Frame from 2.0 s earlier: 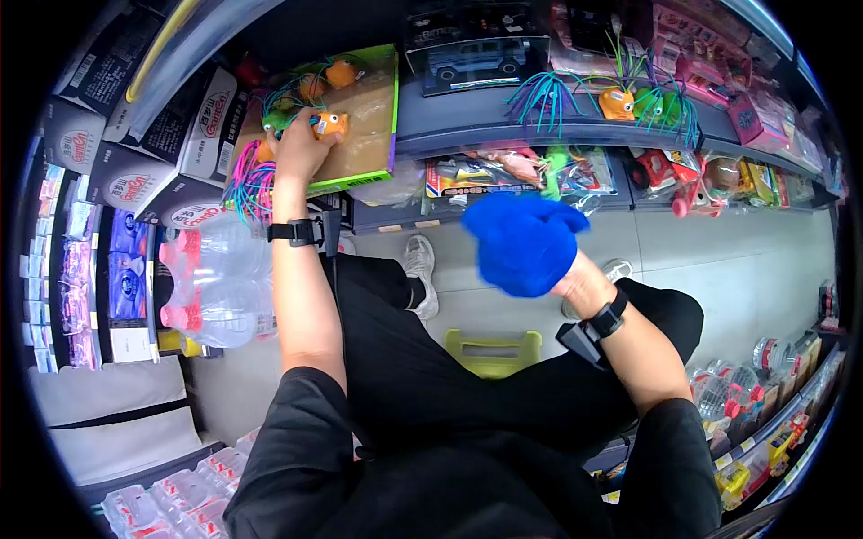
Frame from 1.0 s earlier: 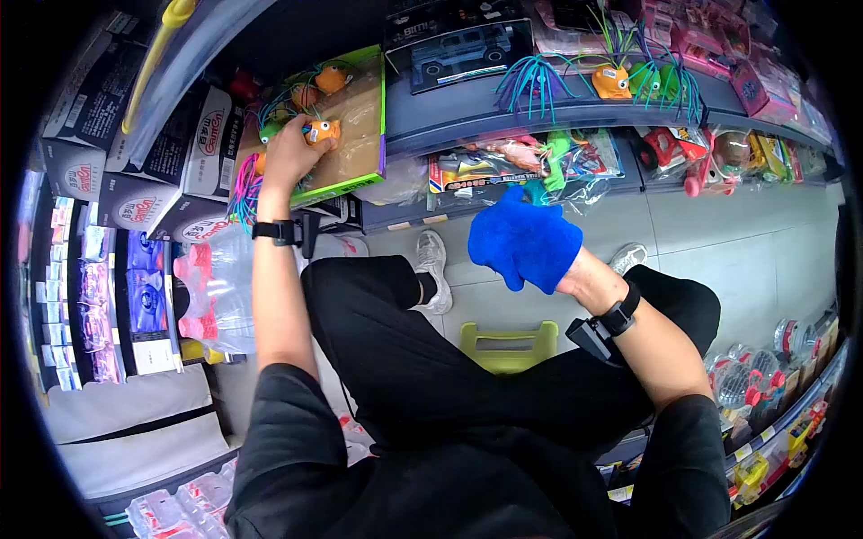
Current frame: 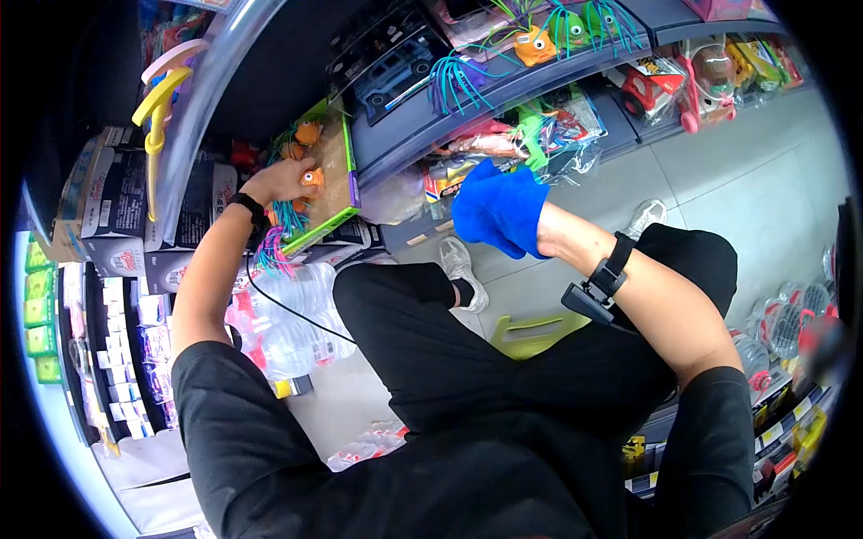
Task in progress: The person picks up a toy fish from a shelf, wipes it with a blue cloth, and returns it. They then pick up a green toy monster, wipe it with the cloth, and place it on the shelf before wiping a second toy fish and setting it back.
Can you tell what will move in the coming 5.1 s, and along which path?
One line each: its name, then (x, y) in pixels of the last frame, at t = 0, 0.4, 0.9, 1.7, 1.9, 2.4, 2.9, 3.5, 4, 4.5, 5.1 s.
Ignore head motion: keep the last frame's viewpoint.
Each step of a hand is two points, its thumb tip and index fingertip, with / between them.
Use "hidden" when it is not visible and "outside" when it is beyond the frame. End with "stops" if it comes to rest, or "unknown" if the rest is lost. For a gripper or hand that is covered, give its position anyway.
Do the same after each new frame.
orange toy fish with teal and purple strands: (311, 179) (312, 179) (289, 154) (498, 185) (490, 197) (454, 162) (488, 148) (483, 175) (477, 187) (465, 161) (472, 170)
blue cloth: (499, 209) (498, 207) (498, 200) (526, 173) (517, 175) (496, 162) (514, 137) (508, 157) (494, 151) (503, 160) (502, 164)
left hand: (317, 191)/(309, 173) (319, 190)/(307, 181) (303, 160)/(285, 154) (504, 202)/(493, 179) (492, 208)/(490, 189) (433, 174)/(455, 158) (478, 175)/(476, 176) (468, 166)/(494, 168) (464, 177)/(490, 198) (449, 156)/(473, 165) (457, 168)/(489, 178)
right hand: (469, 199)/(478, 207) (474, 211)/(489, 216) (470, 200)/(473, 212) (501, 143)/(488, 153) (491, 142)/(484, 157) (476, 132)/(459, 137) (491, 116)/(479, 132) (478, 166)/(475, 148) (469, 143)/(465, 147) (479, 159)/(477, 143) (475, 157)/(476, 158)

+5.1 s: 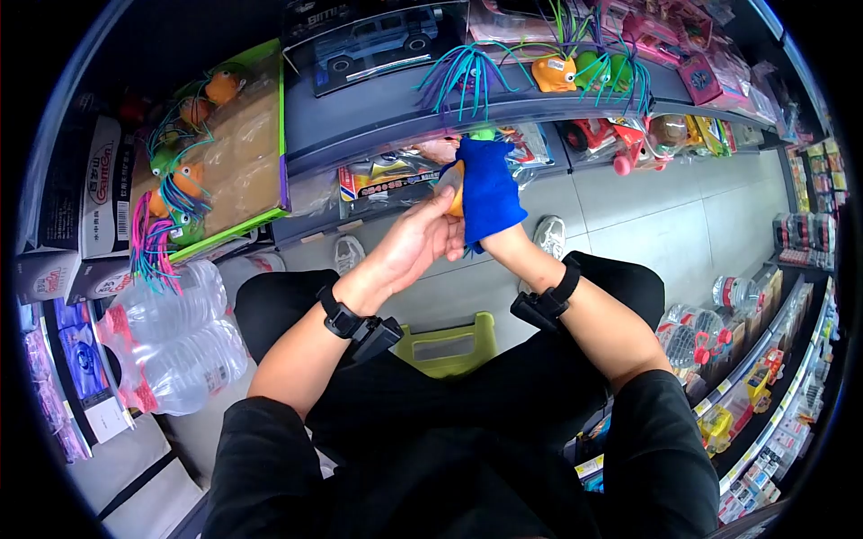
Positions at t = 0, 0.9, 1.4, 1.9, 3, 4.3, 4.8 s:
orange toy fish with teal and purple strands: (454, 190) (479, 214) (470, 207) (481, 233) (466, 198) (460, 206) (438, 167)
blue cloth: (489, 190) (494, 180) (496, 190) (492, 187) (498, 182) stops
left hand: (446, 187)/(476, 205) (462, 207)/(496, 211) (466, 197)/(496, 217) (484, 223)/(500, 235) (459, 192)/(485, 214) (486, 217)/(470, 194) (449, 165)/(438, 143)
right hand: (462, 176)/(454, 174) (484, 153)/(454, 154) (468, 186)/(455, 159) (477, 155)/(449, 152) (467, 163)/(449, 165) (457, 175)/(459, 160) (466, 164)/(449, 147)

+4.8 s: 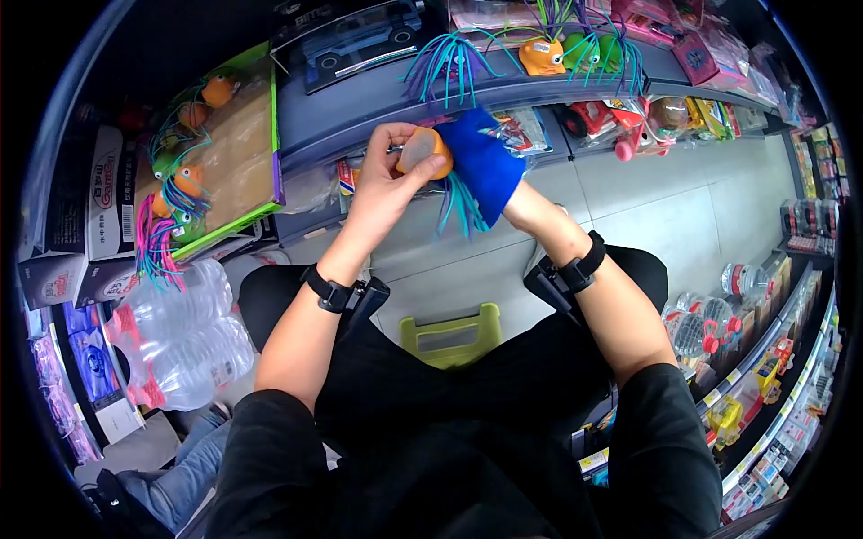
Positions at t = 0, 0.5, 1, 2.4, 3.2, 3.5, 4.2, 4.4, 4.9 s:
orange toy fish with teal and purple strands: (425, 155) (412, 158) hidden (357, 146) (445, 241) (446, 253) (427, 199) (389, 153) (388, 141)
blue cloth: (483, 162) (438, 196) (426, 189) (444, 183) (457, 184) (457, 199) (473, 190) (465, 182) (462, 207)
left hand: (435, 152)/(425, 132) (428, 153)/(421, 142) (406, 132)/(405, 143) (340, 120)/(386, 117) (442, 189)/(461, 226) (454, 207)/(457, 259) (410, 158)/(462, 167) (349, 138)/(410, 119) (393, 165)/(396, 109)
right hand: (452, 151)/(436, 134) (441, 199)/(456, 208) (431, 197)/(438, 198) (501, 121)/(432, 136) (446, 200)/(440, 187) (442, 197)/(443, 201) (488, 153)/(444, 155) (507, 141)/(457, 134) (457, 164)/(421, 168)

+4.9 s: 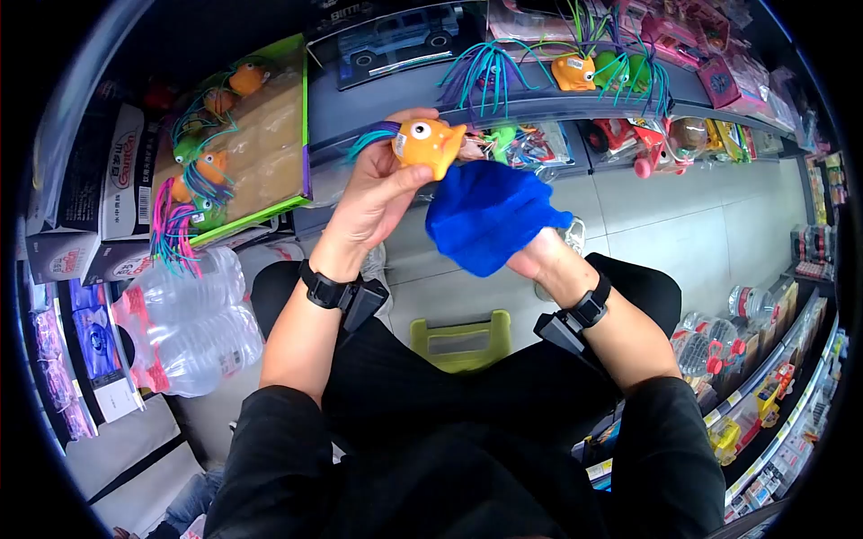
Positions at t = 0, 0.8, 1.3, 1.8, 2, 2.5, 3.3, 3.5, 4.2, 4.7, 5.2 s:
orange toy fish with teal and purple strands: (426, 146) (490, 218) (461, 161) (491, 203) (494, 210) (487, 205) (398, 121) (411, 142) (399, 110) (381, 83) (397, 88)
blue cloth: (491, 216) (523, 215) (519, 191) (528, 206) (529, 209) (524, 203) (450, 311) (454, 277) (455, 267) stops
left hand: (431, 170)/(434, 114) (500, 247)/(500, 198) (448, 162)/(461, 148) (497, 221)/(491, 197) (500, 234)/(497, 206) (496, 230)/(503, 191) (361, 125)/(408, 100) (395, 147)/(420, 105) (388, 120)/(401, 95) (392, 94)/(367, 78) (409, 96)/(391, 75)
right hand: (489, 173)/(453, 174) (516, 159)/(468, 161) (496, 154)/(482, 146) (500, 159)/(487, 167) (506, 177)/(484, 168) (517, 149)/(474, 152) (449, 289)/(428, 299) (449, 263)/(424, 272) (446, 255)/(433, 254) stops

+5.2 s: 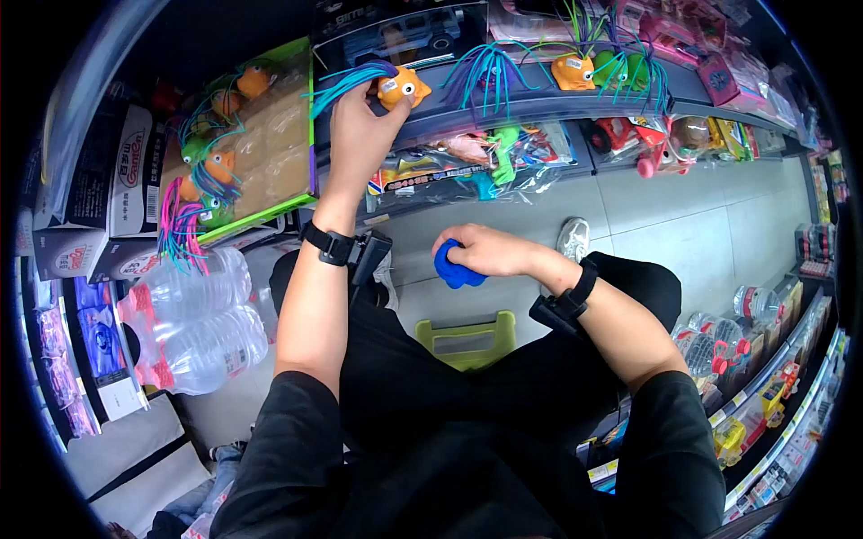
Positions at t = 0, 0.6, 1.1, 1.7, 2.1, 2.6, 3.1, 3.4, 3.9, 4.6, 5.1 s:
orange toy fish with teal and purple strands: (401, 89) (414, 87) (412, 88) (429, 82) stops
blue cloth: (457, 265) (457, 265) (455, 265) (458, 263) (476, 238) (453, 201) (479, 203) (441, 220) (453, 195) (487, 167) (480, 178)
left hand: (413, 97)/(395, 77) (381, 114)/(374, 105) (374, 89)/(369, 72) (387, 80)/(386, 64) (430, 152)/(454, 152) (413, 167)/(419, 167) (406, 172)/(412, 163) (409, 177)/(416, 159) (394, 175)/(405, 161) (420, 167)/(426, 153) (394, 153)/(390, 144)
right hand: (449, 254)/(438, 252) (451, 252)/(439, 249) (449, 253)/(438, 250) (452, 252)/(441, 248) (481, 204)/(447, 215) (474, 165)/(449, 185) (550, 125)/(487, 141) (516, 152)/(453, 179) (521, 179)/(527, 160) (564, 151)/(551, 140) (560, 175)/(560, 165)

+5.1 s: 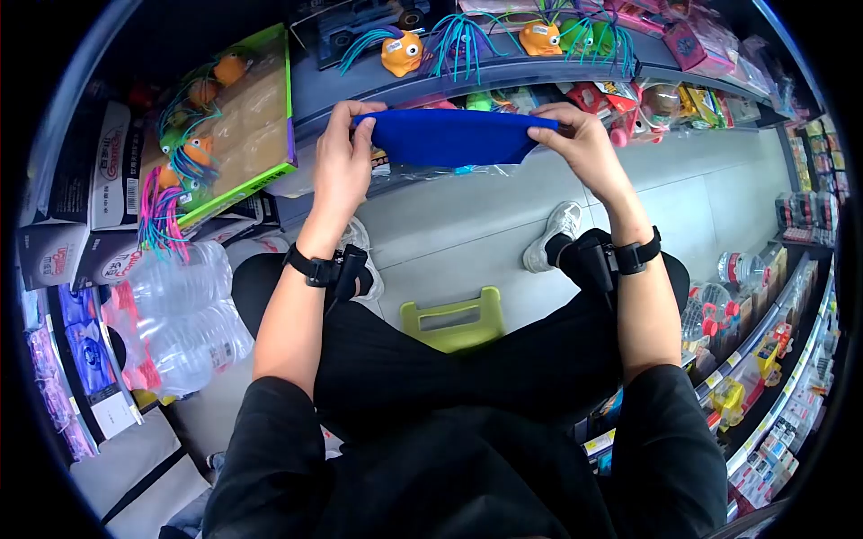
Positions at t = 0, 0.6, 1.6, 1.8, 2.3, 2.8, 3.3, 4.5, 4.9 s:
blue cloth: (454, 137) (460, 146) (439, 153) (439, 154) (435, 152) (446, 161) (438, 163) (479, 162) (479, 165)
left hand: (369, 119)/(366, 111) (454, 149)/(451, 136) (419, 156)/(411, 124) (413, 172)/(411, 131) (408, 131)/(406, 121) (361, 129)/(353, 111) (196, 185)/(167, 181) (196, 202)/(200, 173) (195, 199)/(190, 168)
right hand: (533, 130)/(532, 122) (470, 155)/(463, 157) (466, 135)/(474, 124) (446, 182)/(453, 130) (460, 136)/(439, 132) (458, 142)/(435, 141) (460, 142)/(430, 141) (496, 153)/(462, 146) (496, 154)/(465, 148)

